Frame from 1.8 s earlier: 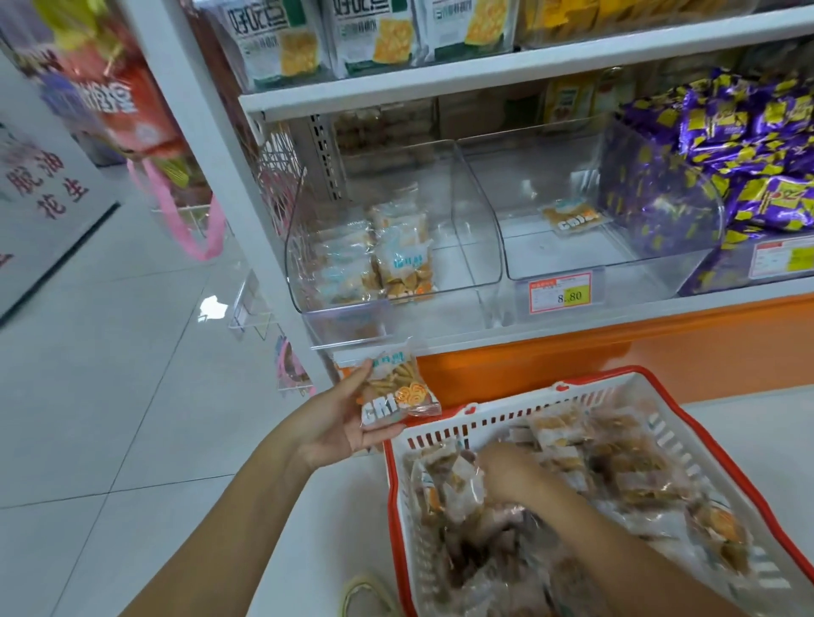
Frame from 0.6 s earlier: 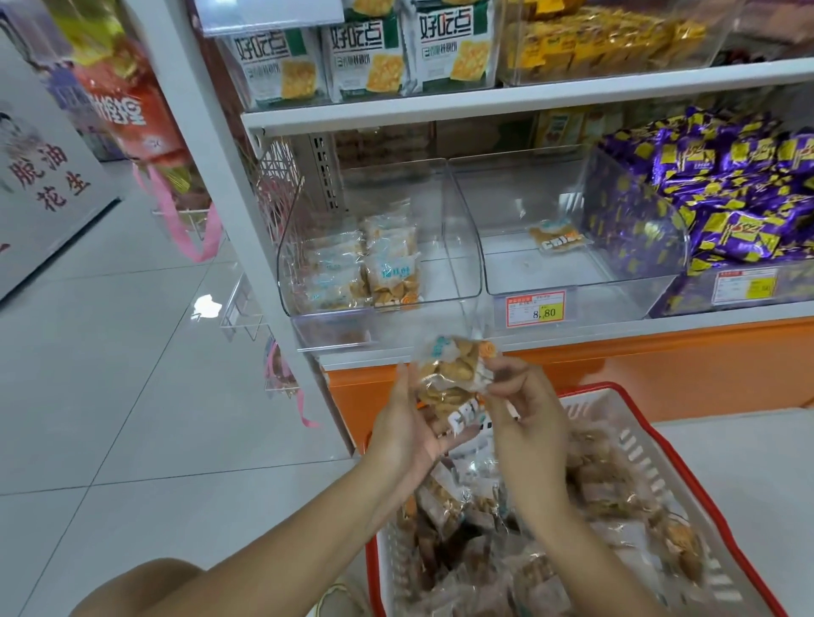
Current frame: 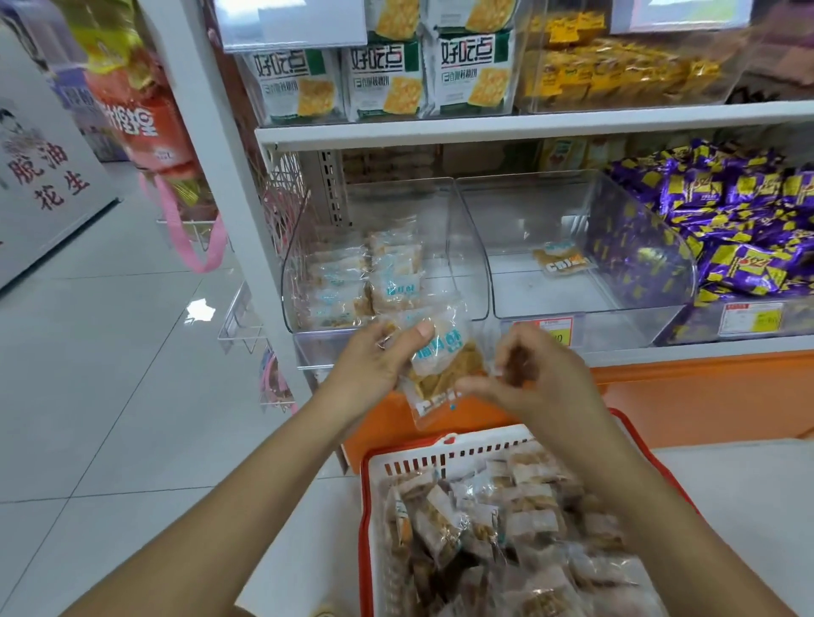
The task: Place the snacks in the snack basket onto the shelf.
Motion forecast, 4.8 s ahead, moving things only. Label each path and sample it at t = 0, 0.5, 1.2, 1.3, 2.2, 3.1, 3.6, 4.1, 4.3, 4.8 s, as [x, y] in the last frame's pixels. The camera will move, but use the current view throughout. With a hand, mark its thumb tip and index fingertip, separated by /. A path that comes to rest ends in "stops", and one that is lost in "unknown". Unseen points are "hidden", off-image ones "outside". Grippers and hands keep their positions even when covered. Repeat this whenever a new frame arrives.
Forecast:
clear snack packet with teal lettering: [439, 359] [407, 267] [410, 314] [407, 318] [405, 334] stops
clear snack packet with teal lettering: hidden hidden hidden hidden hidden [395, 531] [417, 445] [432, 415] [439, 426] hidden
clear snack packet with teal lettering: hidden hidden hidden hidden hidden [461, 502] [449, 442] [477, 472] [501, 473] [488, 454]
left hand: [430, 326]/[432, 335] [362, 247]/[384, 277] [346, 304]/[362, 295] [350, 303]/[366, 297] [385, 300]/[384, 309] [383, 517]/[369, 535] [441, 419]/[446, 431] [453, 439]/[466, 420] [448, 408]/[464, 414] [507, 456]/[504, 429]
right hand: [453, 387]/[492, 369] [387, 275]/[414, 234] [402, 326]/[412, 296] [410, 325]/[425, 305] [423, 282]/[428, 278] [464, 525]/[470, 520] [450, 469]/[458, 478] [477, 471]/[497, 418] [504, 458]/[501, 445] [496, 448]/[509, 423]

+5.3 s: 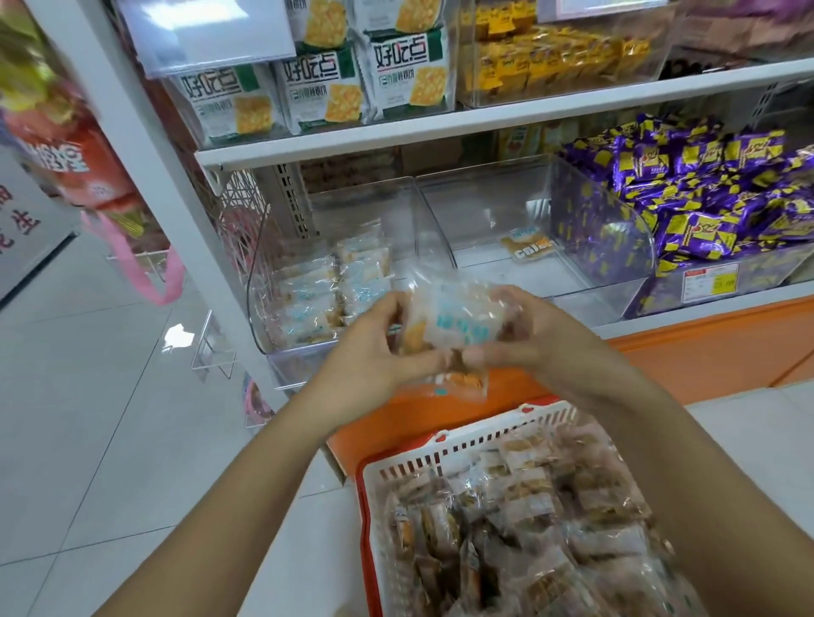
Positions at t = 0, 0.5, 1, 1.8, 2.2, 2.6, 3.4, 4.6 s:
clear snack packet with teal lettering: [452, 333] [417, 237] [412, 261] [397, 309] [390, 321] [386, 325] [391, 335] hidden
left hand: [454, 364]/[435, 318] [365, 316]/[367, 270] [384, 335]/[384, 299] [367, 312]/[390, 273] [358, 307]/[389, 280] [364, 304]/[377, 286] [362, 318]/[395, 293] [390, 244]/[388, 246]
right hand: [462, 365]/[452, 305] [429, 269]/[415, 225] [433, 284]/[406, 246] [416, 315]/[410, 292] [397, 337]/[407, 312] [400, 332]/[415, 315] [400, 336]/[409, 325] [395, 191]/[399, 179]

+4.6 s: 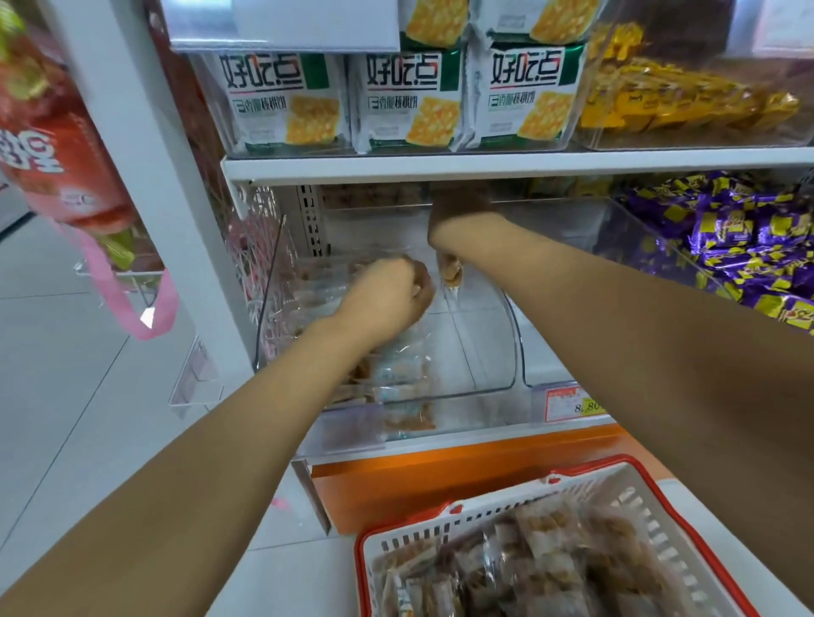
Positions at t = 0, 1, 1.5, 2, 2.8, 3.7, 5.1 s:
clear snack packet with teal lettering: [450, 270] [426, 282] [425, 279] [424, 270] [429, 279] stops
left hand: [432, 285]/[426, 285] [406, 279]/[390, 254] [406, 282]/[389, 262] [407, 281]/[391, 258] [403, 263]/[390, 276] outside [499, 457]/[521, 453]
right hand: [440, 222]/[444, 207] [413, 240]/[411, 245] [432, 263]/[422, 274] [425, 241]/[412, 248] [436, 261]/[454, 279] outside [534, 462]/[543, 437]

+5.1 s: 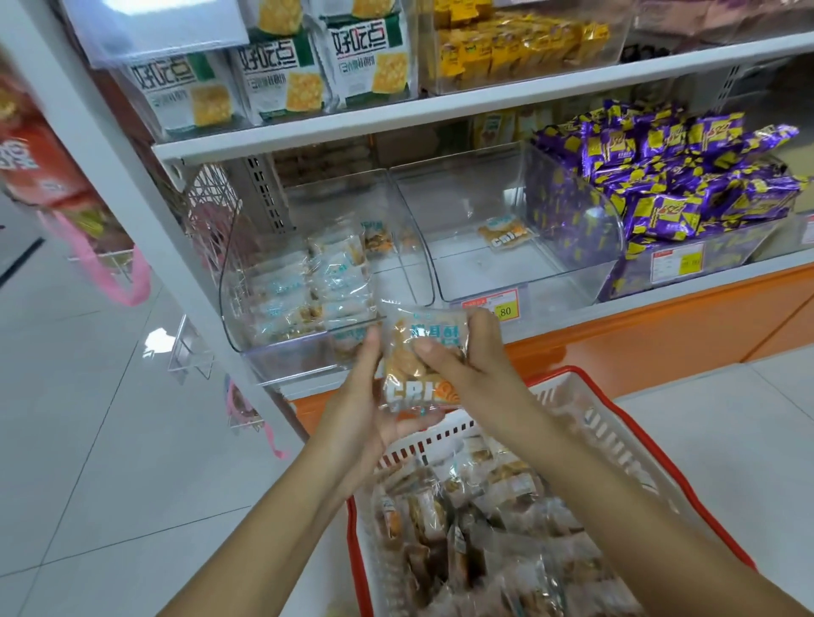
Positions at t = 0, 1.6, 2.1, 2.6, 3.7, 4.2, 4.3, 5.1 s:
stack of clear snack packets: [424, 360] hidden hidden [382, 241] [373, 253] [378, 259] [372, 251] [372, 238]
left hand: [394, 337]/[424, 341] [361, 290]/[335, 256] [359, 290]/[333, 255] [357, 288]/[332, 252] [355, 289]/[332, 253] [359, 298]/[338, 268] [340, 280]/[333, 265] [357, 244]/[352, 232]

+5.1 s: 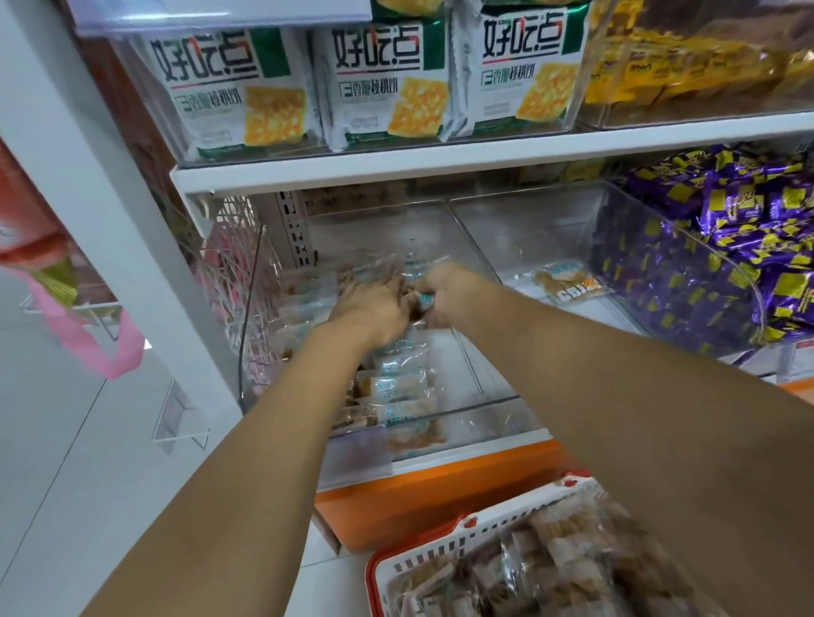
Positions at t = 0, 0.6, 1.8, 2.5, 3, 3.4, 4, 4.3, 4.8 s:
stack of clear snack packets: [418, 280] [430, 296] [443, 298] [443, 298] [443, 298] [443, 298] [443, 298] hidden hidden
stack of clear snack packets: hidden hidden [562, 585] [545, 589] [583, 602] [613, 603] [505, 435] [454, 294] [440, 301]
left hand: [410, 293]/[399, 274] [416, 336]/[406, 359] outside [561, 605]/[536, 552] [560, 578]/[536, 542] outside/[622, 563] [533, 498]/[474, 384] [451, 431]/[388, 339] [435, 425]/[404, 350]
right hand: [422, 289]/[410, 292] [438, 277]/[435, 289] [583, 614]/[542, 539] [599, 594]/[562, 575] [645, 607]/[609, 557] [643, 608]/[613, 557] [526, 552]/[454, 387] [450, 328]/[461, 269] [435, 309]/[433, 280]

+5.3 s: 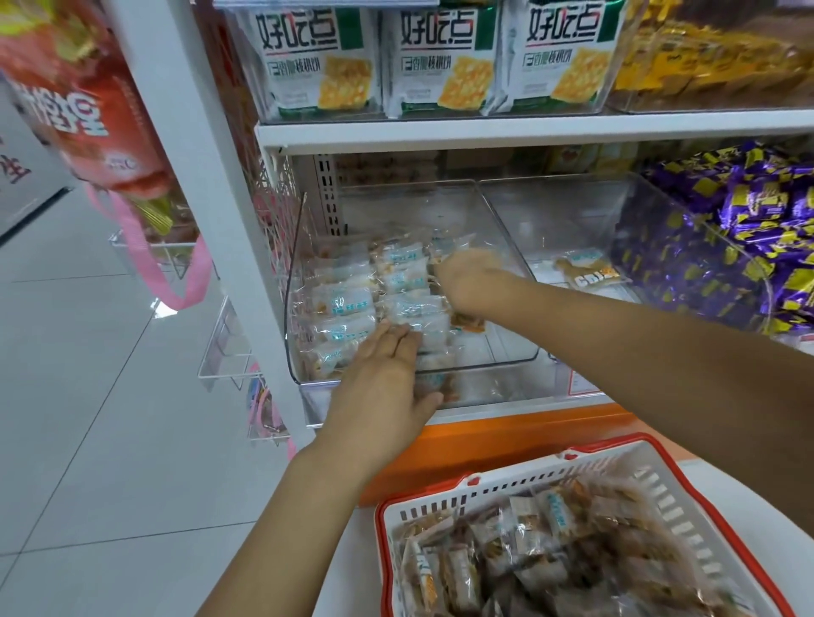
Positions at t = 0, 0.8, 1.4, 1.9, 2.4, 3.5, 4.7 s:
stack of clear snack packets: [462, 303] [452, 287] [462, 295] [470, 302] stops
clear snack packet with teal lettering: hidden hidden hidden [433, 600] [436, 601] [515, 513] hidden
clear snack packet with teal lettering: hidden hidden hidden hidden [622, 508] [614, 556] [540, 474]
left hand: [448, 377]/[427, 309] [441, 385]/[426, 311] [435, 379]/[429, 334] [432, 609]/[424, 579] [432, 595]/[411, 598] [535, 546]/[503, 510] [544, 515]/[538, 447]
right hand: [474, 301]/[460, 292] [470, 271]/[445, 230] [472, 308]/[452, 274] [603, 540]/[628, 488] [635, 502]/[640, 493] [632, 521]/[571, 493] [551, 497]/[548, 372]

